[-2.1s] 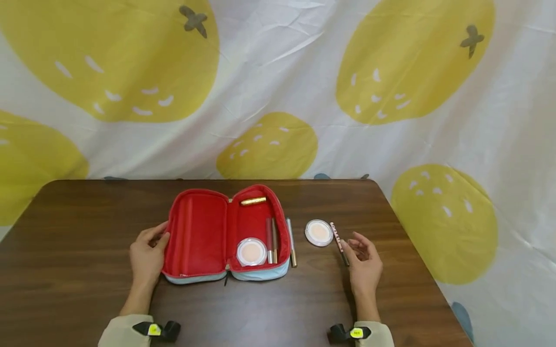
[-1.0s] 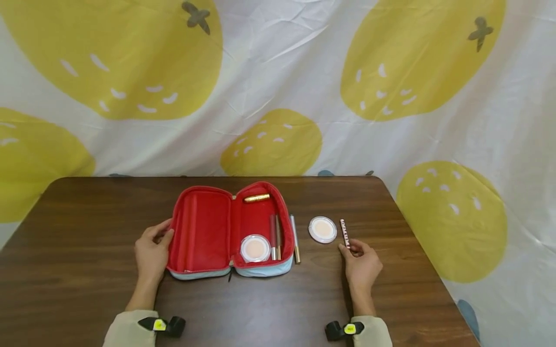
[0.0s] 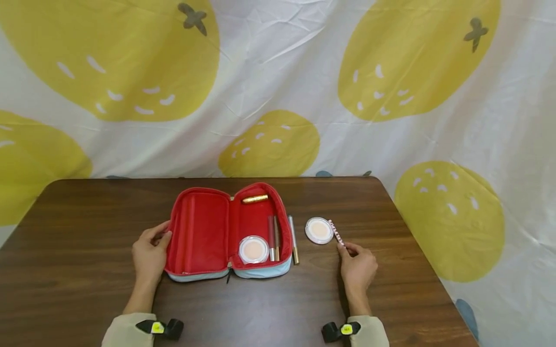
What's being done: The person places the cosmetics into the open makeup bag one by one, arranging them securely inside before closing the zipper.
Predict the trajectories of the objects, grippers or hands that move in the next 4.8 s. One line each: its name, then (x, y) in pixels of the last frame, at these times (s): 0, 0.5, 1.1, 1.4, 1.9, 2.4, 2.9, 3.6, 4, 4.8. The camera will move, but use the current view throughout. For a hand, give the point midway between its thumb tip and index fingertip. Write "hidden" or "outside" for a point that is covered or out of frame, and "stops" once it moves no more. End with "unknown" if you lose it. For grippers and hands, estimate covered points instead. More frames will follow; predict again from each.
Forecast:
makeup pencil with white lettering and black cap: (339, 239) (342, 233) (337, 228) (327, 225) (302, 223) (282, 220) (276, 225) (273, 233) (272, 235) (267, 237)
right hand: (342, 240) (344, 235) (337, 232) (327, 230) (304, 226) (287, 224) (282, 228) (279, 231) (277, 232) (287, 224)

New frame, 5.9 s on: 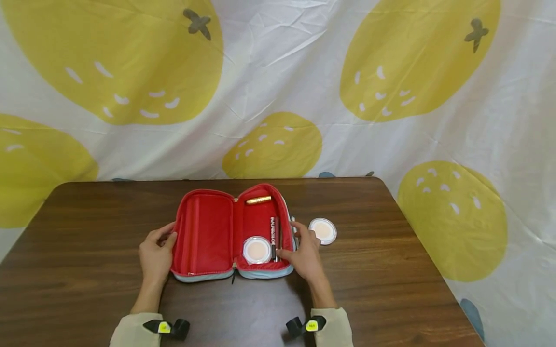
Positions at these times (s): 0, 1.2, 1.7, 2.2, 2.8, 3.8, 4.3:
round clear powder compact: (322, 231) (321, 230) (322, 231) (320, 231) (322, 231) (318, 229) (306, 220)
right hand: (287, 234) (318, 221) (324, 223) (320, 224) (323, 225) (318, 222) (308, 214)

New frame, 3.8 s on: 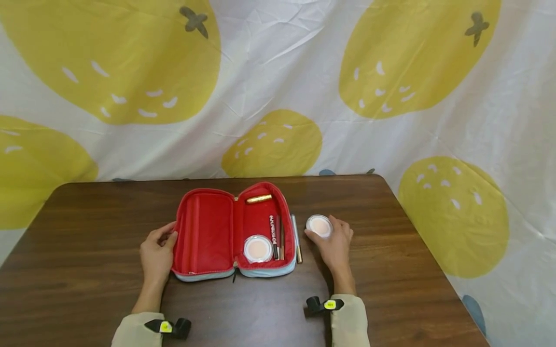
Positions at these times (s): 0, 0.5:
round clear powder compact: (319, 227) (307, 218)
right hand: (319, 220) (308, 213)

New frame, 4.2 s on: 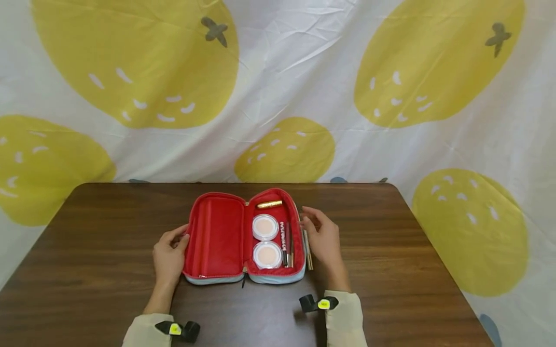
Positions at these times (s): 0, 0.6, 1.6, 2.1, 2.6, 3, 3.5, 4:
silver and gold cosmetic pen: (308, 246) (308, 246) (321, 245) (325, 238) (327, 241) (328, 241) (329, 239) (326, 233)
right hand: (305, 211) (312, 221) (322, 225) (323, 226) (322, 234) (324, 234) (326, 232) (323, 227)

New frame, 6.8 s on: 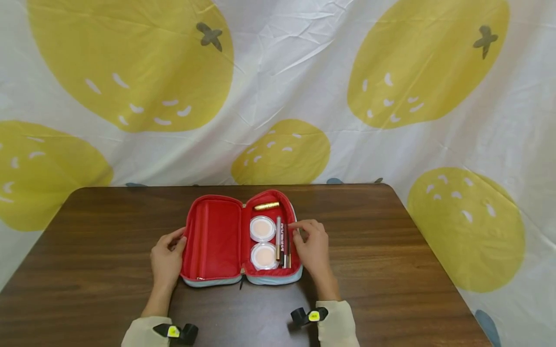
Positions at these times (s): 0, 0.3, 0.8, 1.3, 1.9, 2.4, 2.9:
light blue makeup bag with red lining: (242, 238) (242, 238) (242, 238) (241, 237) (240, 237) (241, 236) (254, 235)
left hand: (193, 229) (192, 229) (192, 229) (190, 232) (190, 238) (192, 230) (226, 211)
right hand: (295, 225) (292, 226) (288, 232) (298, 231) (298, 237) (298, 235) (302, 237)

